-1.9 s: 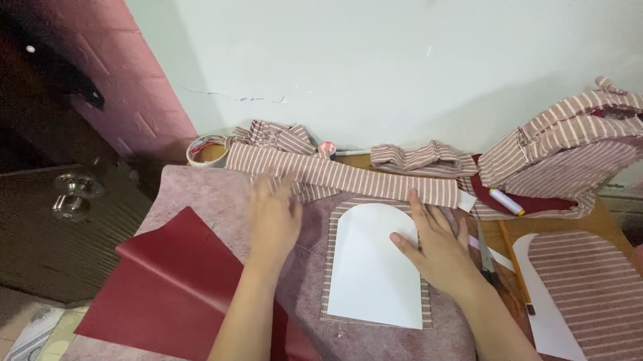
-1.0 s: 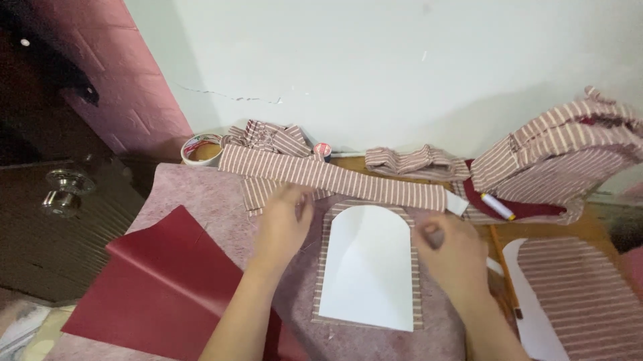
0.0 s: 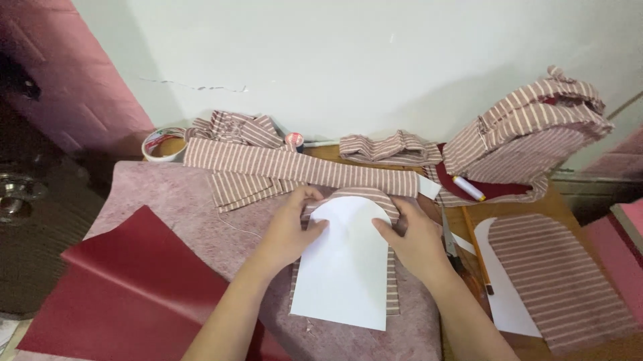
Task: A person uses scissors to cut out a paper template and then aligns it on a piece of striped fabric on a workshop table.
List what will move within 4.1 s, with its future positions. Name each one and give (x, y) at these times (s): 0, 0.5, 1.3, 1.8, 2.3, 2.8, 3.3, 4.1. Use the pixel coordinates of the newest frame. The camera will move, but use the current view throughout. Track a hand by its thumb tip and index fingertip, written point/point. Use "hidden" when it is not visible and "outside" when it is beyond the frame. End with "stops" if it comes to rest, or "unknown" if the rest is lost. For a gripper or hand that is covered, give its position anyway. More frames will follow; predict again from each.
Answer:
white arched paper template: (344, 264) (356, 263) (362, 284) (359, 269) (358, 267) (355, 266) (356, 265) (355, 272)
arched striped fabric piece: (347, 254) (354, 250) (358, 274) (357, 267) (357, 267) (354, 265) (355, 266) (354, 278)
left hand: (327, 229)/(321, 201) (333, 219)/(320, 186) (336, 234)/(331, 213) (331, 223)/(330, 209) (332, 225)/(325, 205) (330, 225)/(324, 206) (330, 224)/(323, 204) (342, 229)/(337, 208)
right hand: (374, 223)/(390, 202) (386, 217)/(394, 196) (378, 227)/(389, 209) (372, 215)/(381, 208) (382, 212)/(386, 202) (378, 219)/(382, 202) (376, 217)/(382, 202) (385, 217)/(400, 187)

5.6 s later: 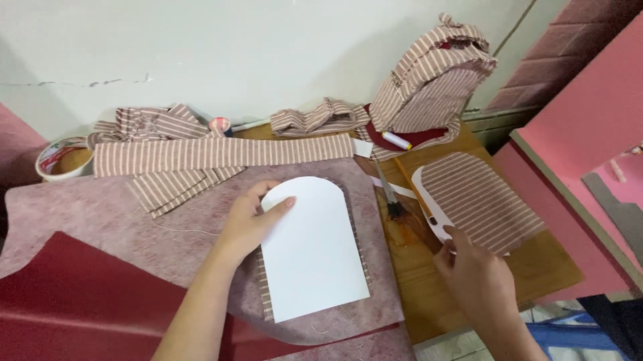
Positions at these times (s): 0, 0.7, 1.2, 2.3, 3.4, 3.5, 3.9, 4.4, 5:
white arched paper template: (312, 248) (312, 248) (295, 282) (303, 214) (316, 198) (316, 199) (317, 199) (365, 225) (323, 206)
white arched paper template: (434, 211) (452, 209) (316, 220) (303, 213) (317, 199) (317, 199) (319, 200) (368, 228) (324, 207)
left hand: (294, 199)/(290, 193) (294, 201)/(287, 193) (264, 174)/(290, 183) (271, 180)/(275, 177) (287, 187)/(296, 194) (288, 189)/(295, 195) (287, 188)/(298, 191) (324, 211)/(334, 207) (283, 182)/(273, 202)
right hand: (444, 254)/(448, 232) (513, 198)/(520, 193) (304, 301)/(297, 292) (330, 197)/(319, 196) (343, 183)/(334, 181) (342, 182)/(335, 184) (344, 182)/(336, 181) (351, 147)/(321, 163) (355, 172)/(347, 176)

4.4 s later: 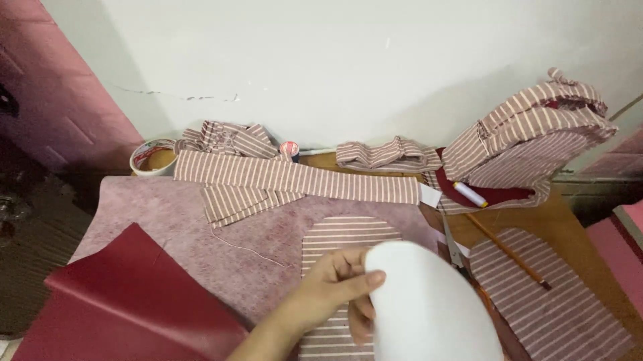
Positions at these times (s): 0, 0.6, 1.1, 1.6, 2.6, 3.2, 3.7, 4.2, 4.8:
white arched paper template: (432, 313) (382, 270) (382, 275) (380, 275) (398, 258) (398, 257) (384, 239) stops
white arched paper template: (432, 313) (382, 270) (382, 275) (380, 275) (398, 258) (398, 257) (384, 239) stops
left hand: (384, 282)/(395, 277) (343, 236)/(329, 254) (344, 238)/(342, 254) (342, 239)/(343, 250) (352, 254)/(371, 265) (373, 274)/(378, 276) (368, 256)/(368, 262) (366, 255)/(368, 263) (370, 259)/(373, 263)
right hand: (430, 220)/(389, 224) (424, 239)/(414, 241) (424, 241)/(413, 246) (424, 243)/(411, 245) (444, 230)/(432, 227) (442, 228)/(432, 234) (416, 236)/(420, 236) stops

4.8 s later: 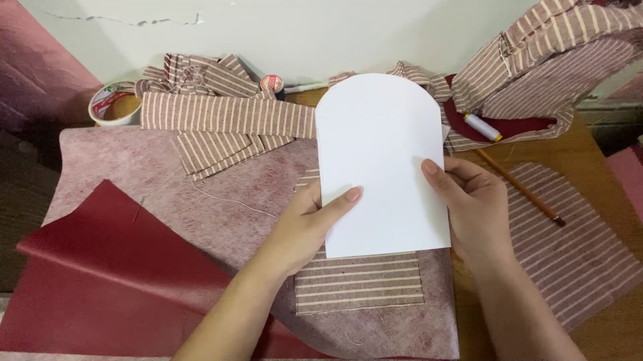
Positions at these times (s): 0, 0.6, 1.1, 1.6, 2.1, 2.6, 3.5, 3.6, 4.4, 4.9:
white arched paper template: (382, 166) (360, 151) (360, 150) (352, 143) (355, 141) (352, 141) (332, 149) (336, 151) (358, 163) (391, 203)
white arched paper template: (382, 166) (360, 151) (360, 150) (352, 143) (355, 141) (352, 141) (332, 149) (336, 151) (358, 163) (391, 203)
orange-handled scissors: hidden (467, 229) (467, 229) (467, 229) (467, 229) (467, 229) (467, 229) (467, 229) (474, 212) (540, 225)
left hand: (366, 189)/(370, 195) (342, 166)/(348, 167) (341, 164)/(347, 165) (334, 170)/(332, 176) (333, 169)/(344, 158) (330, 169)/(343, 166) (323, 164)/(324, 152) (328, 169)/(334, 163) (340, 174)/(345, 179) (365, 210)/(369, 200)
right hand: (423, 163)/(425, 164) (414, 172)/(414, 180) (410, 171)/(412, 183) (413, 176)/(413, 174) (404, 184)/(396, 178) (405, 184)/(397, 175) (389, 187)/(378, 182) (390, 192)/(381, 183) (474, 234)/(489, 230) (530, 258)/(494, 237)

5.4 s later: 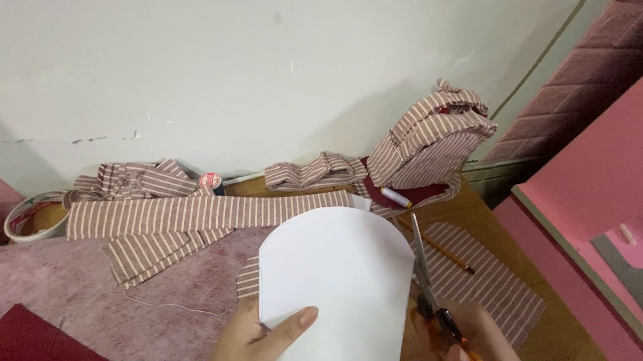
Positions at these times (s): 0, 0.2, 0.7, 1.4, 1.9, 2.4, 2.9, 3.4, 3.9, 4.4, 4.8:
white arched paper template: (335, 296) (334, 298) (334, 301) (336, 305) (341, 315) (346, 326) (350, 331) (349, 335) (351, 338) (347, 344) (350, 349)
white arched paper template: (335, 296) (334, 298) (334, 301) (336, 305) (341, 315) (346, 326) (350, 331) (349, 335) (351, 338) (347, 344) (350, 349)
orange-handled scissors: (434, 306) (429, 306) (430, 306) (445, 314) (460, 326) (461, 332) (456, 331) (466, 335) (457, 336) (466, 340) (462, 342)
left hand: (313, 311)/(321, 291) (311, 313)/(320, 302) (310, 315)/(320, 291) (309, 322)/(323, 302) (314, 329)/(327, 301) (322, 339)/(339, 316) (322, 346)/(340, 320) (323, 348)/(341, 325) (326, 350)/(346, 325) (322, 355)/(337, 324) (323, 358)/(338, 327)
right hand: (447, 332)/(453, 352) (439, 333)/(447, 354) (447, 346)/(450, 360) (458, 354)/outside (466, 358)/outside outside outside outside outside outside outside

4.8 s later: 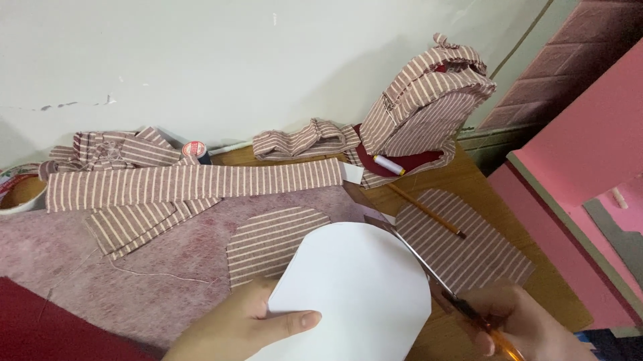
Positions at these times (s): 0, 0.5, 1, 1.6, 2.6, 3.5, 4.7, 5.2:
white arched paper template: (344, 308) (343, 313) (349, 318) (349, 326) (354, 336) (359, 346) (364, 351) (366, 350)
white arched paper template: (344, 308) (343, 313) (349, 318) (349, 326) (354, 336) (359, 346) (364, 351) (366, 350)
orange-handled scissors: (454, 299) (461, 300) (456, 296) (463, 298) (468, 295) (471, 295) (465, 283) (458, 282)
left hand: (316, 316)/(332, 289) (316, 319)/(335, 298) (322, 331)/(339, 307) (323, 335)/(341, 311) (327, 346)/(346, 323) (329, 355)/(344, 336) outside outside
right hand: (462, 329)/(490, 342) (464, 330)/(484, 335) (466, 326)/(498, 341) (478, 323)/(507, 332) (474, 330)/(502, 327) (488, 332)/(517, 326) (494, 327)/(521, 297) (489, 318)/(513, 307)

